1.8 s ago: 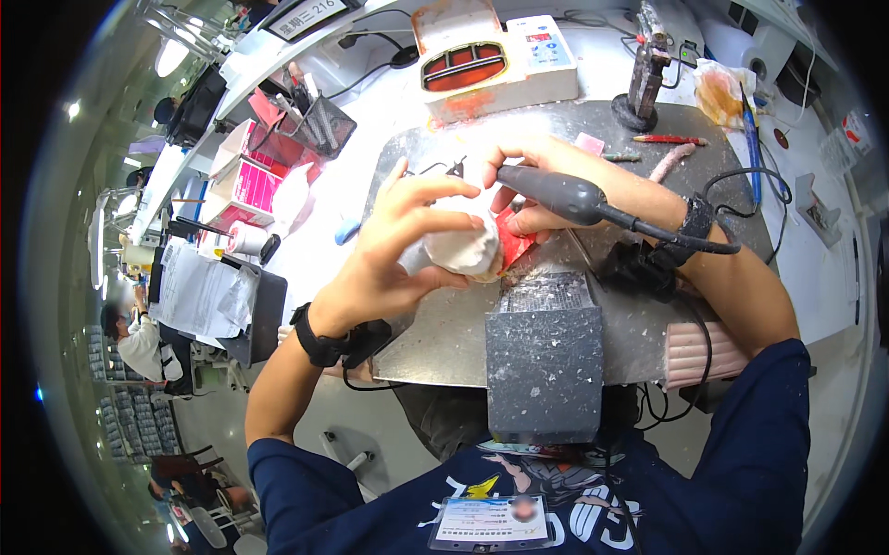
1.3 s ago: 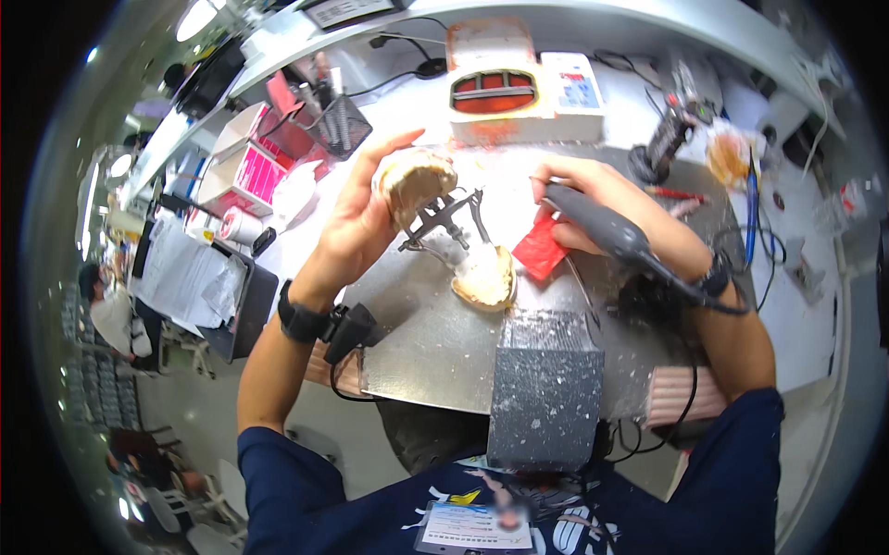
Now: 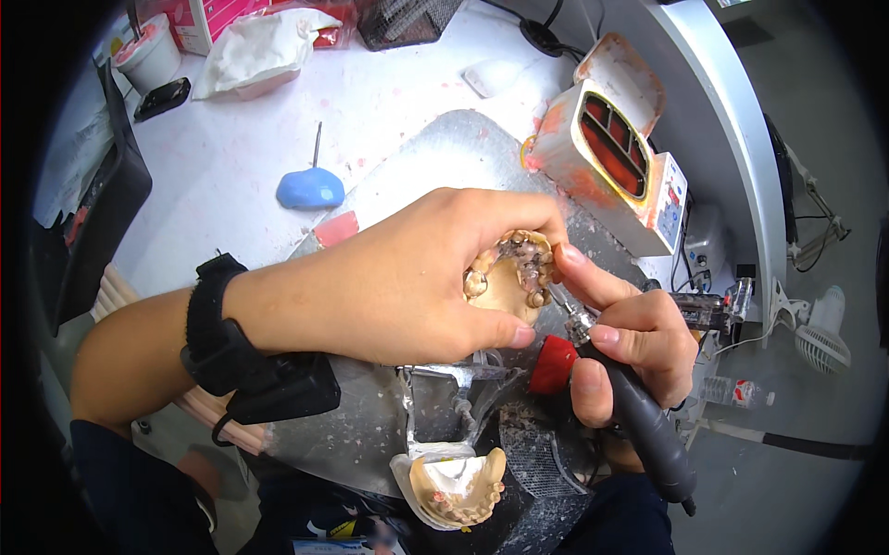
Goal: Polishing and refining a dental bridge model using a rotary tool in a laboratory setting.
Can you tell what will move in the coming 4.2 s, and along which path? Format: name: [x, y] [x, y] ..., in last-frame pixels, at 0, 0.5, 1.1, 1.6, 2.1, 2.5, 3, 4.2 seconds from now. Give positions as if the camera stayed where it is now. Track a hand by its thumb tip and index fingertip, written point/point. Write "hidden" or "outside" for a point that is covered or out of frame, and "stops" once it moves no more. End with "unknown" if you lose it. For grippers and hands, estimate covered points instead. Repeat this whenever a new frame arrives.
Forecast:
dental casts on a hinged metal articulator: [497, 291] [497, 291] [498, 290] [497, 293] [497, 292] [480, 329] [517, 397] [512, 379]
dark grey rotary handpiece: [633, 404] [629, 404] [634, 405] [642, 400] [632, 406] [635, 392] [665, 368] [604, 384]
red articulating paper: [553, 365] [553, 365] [553, 365] [553, 365] [553, 365] [553, 365] [581, 354] [511, 407]
left hand: [529, 339]/[549, 277] [528, 339]/[545, 278] [528, 342]/[547, 280] [532, 347]/[547, 281] [527, 346]/[545, 278] [510, 302]/[576, 220] [534, 477]/[576, 267] [448, 433]/[547, 421]
right hand: [555, 357]/[597, 336] [556, 355]/[590, 335] [562, 376]/[612, 336] [570, 368]/[614, 324] [562, 357]/[597, 336] [593, 346]/[602, 325] [599, 331]/[634, 301] [532, 384]/[549, 343]

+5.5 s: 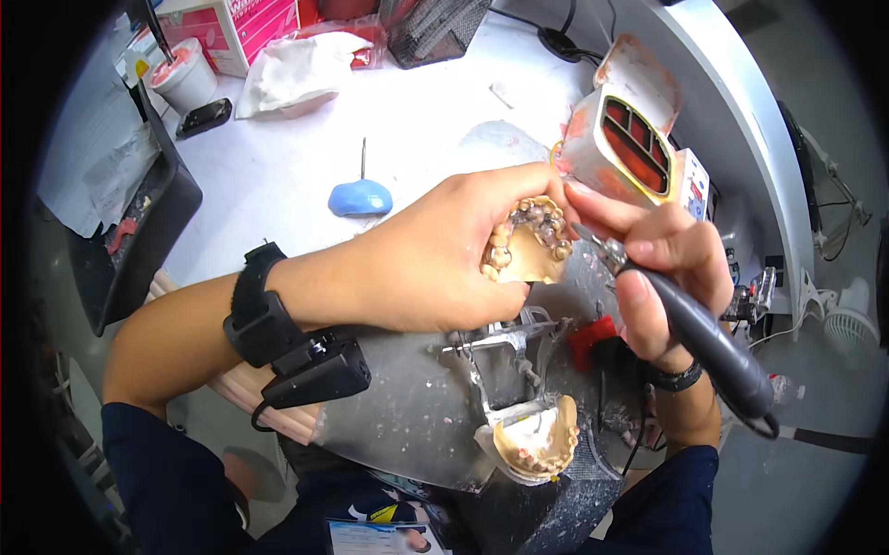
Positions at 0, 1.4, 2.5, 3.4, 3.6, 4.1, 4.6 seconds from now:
dental casts on a hinged metal articulator: [525, 264] [518, 322] [519, 372] [559, 402] [564, 395] [511, 365] [516, 381]
dark grey rotary handpiece: [688, 326] [689, 302] [628, 357] [641, 348] [658, 376] [624, 408] [622, 417]
red articulating paper: [592, 340] [592, 340] [589, 356] [598, 340] [590, 348] [559, 385] [563, 397]
left hand: [530, 295]/[555, 241] [504, 322]/[540, 236] [491, 430]/[584, 301] [520, 484]/[582, 322] [543, 456]/[596, 320] [463, 392]/[559, 367] [458, 410]/[559, 390]
right hand: [613, 283]/[634, 255] [624, 252]/[617, 221] [604, 340]/[628, 316] [601, 337]/[639, 308] [606, 365]/[634, 335] [587, 394]/[597, 373] [581, 404]/[597, 384]

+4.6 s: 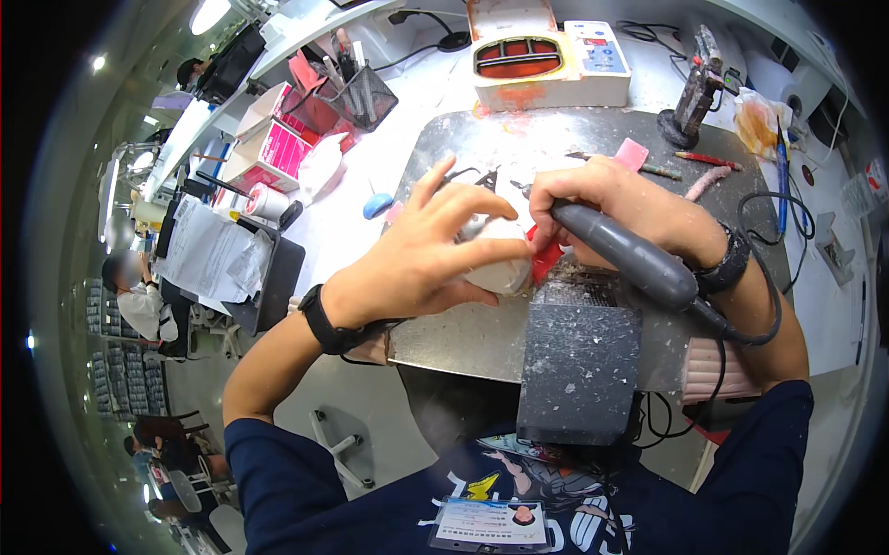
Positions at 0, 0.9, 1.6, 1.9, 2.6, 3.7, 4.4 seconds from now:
dental casts on a hinged metal articulator: [495, 258] [461, 255] [464, 220] [464, 220] [462, 221] [460, 224] [468, 225]
dark grey rotary handpiece: [622, 254] [571, 131] [508, 221] [506, 222] [510, 226] [483, 111] [450, 76]
red articulating paper: [545, 257] [545, 192] stops
left hand: [478, 304]/[522, 247] [473, 253]/[491, 170] [468, 235]/[480, 182] [468, 236]/[481, 180] [466, 240]/[480, 182] [465, 237]/[478, 187] [469, 247]/[492, 183]
right hand: [569, 257]/[550, 226] [509, 162]/[503, 130] [490, 224]/[482, 196] [487, 222]/[481, 196] [484, 225]/[480, 198] [461, 142]/[480, 139] [450, 137]/[477, 142]

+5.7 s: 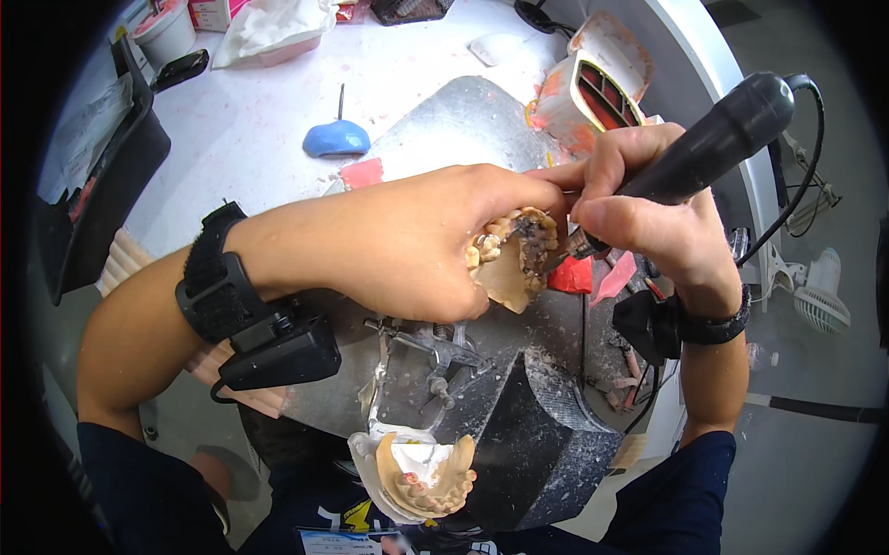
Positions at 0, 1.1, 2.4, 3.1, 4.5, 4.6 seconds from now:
dental casts on a hinged metal articulator: [503, 277] [499, 276] [494, 326] [509, 336] [500, 222] [501, 222]
dark grey rotary handpiece: [694, 160] [611, 281] [584, 297] [598, 305] [662, 303] [661, 313]
red articulating paper: [569, 275] [578, 271] [536, 334] [541, 361] [559, 285] [559, 285]
left hand: [488, 308]/[561, 235] [567, 205]/[576, 173] [463, 368]/[541, 313] [471, 391]/[550, 355] [520, 261]/[550, 202] [516, 256]/[547, 205]
right hand: [584, 210]/[594, 217] [572, 264]/[593, 236] [521, 306]/[531, 271] [528, 314]/[538, 279] [577, 258]/[613, 228] [570, 262]/[605, 239]

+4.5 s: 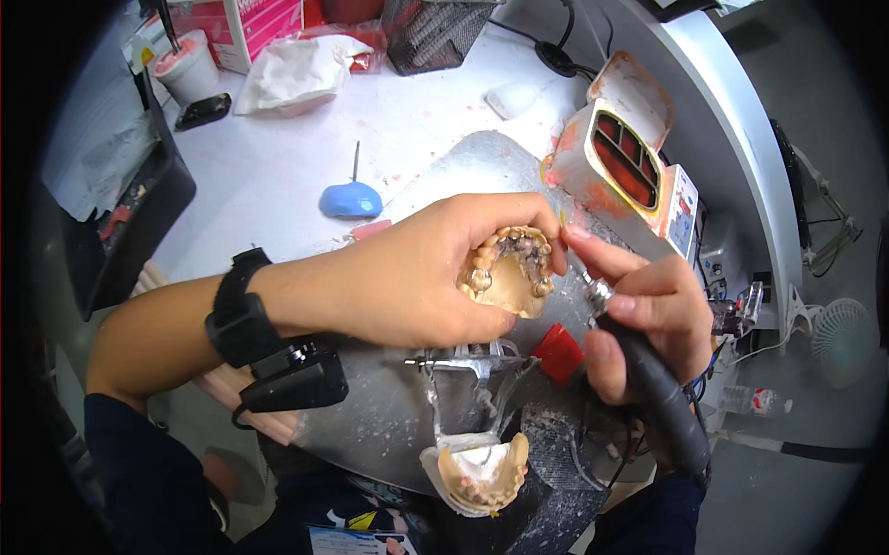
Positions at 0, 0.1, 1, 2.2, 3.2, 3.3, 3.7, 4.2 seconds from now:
dark grey rotary handpiece: [649, 382] [646, 391] [660, 388] [669, 386] [670, 382] [672, 385] [675, 381] [663, 401]
right hand: [570, 332]/[607, 306] [563, 335]/[598, 316] [574, 333]/[603, 309] [575, 315]/[597, 303] [570, 312]/[593, 305] [570, 311]/[593, 304] [577, 307]/[595, 296] [565, 334]/[592, 317]

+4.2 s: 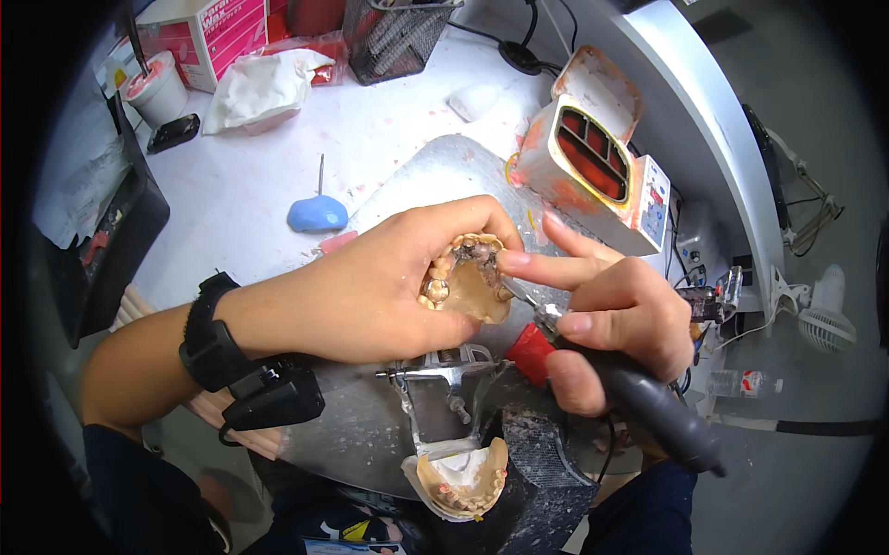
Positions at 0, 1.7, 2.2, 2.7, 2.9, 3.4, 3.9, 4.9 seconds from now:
dental casts on a hinged metal articulator: [464, 298] [438, 376] [468, 376] [475, 391] [475, 393] [486, 419] [465, 359] [494, 306]
dark grey rotary handpiece: [639, 395] [607, 375] [559, 377] [560, 391] [558, 392] [568, 407] [677, 373] [623, 416]
red articulating paper: [529, 352] [529, 355] [489, 378] [495, 397] [494, 397] [502, 408] [544, 409] [544, 409]
left hand: [477, 337]/[506, 274] [380, 428]/[491, 353] [426, 418]/[511, 371] [433, 426]/[521, 401] [432, 434]/[519, 409] [444, 456]/[525, 416] [528, 303]/[533, 242] [513, 334]/[534, 287]
right hand: [533, 334]/[559, 315] [551, 387]/[587, 328] [510, 380]/[541, 342] [514, 408]/[540, 357] [509, 407]/[537, 358] [524, 415]/[547, 369] [620, 352]/[634, 260] [541, 346]/[578, 338]

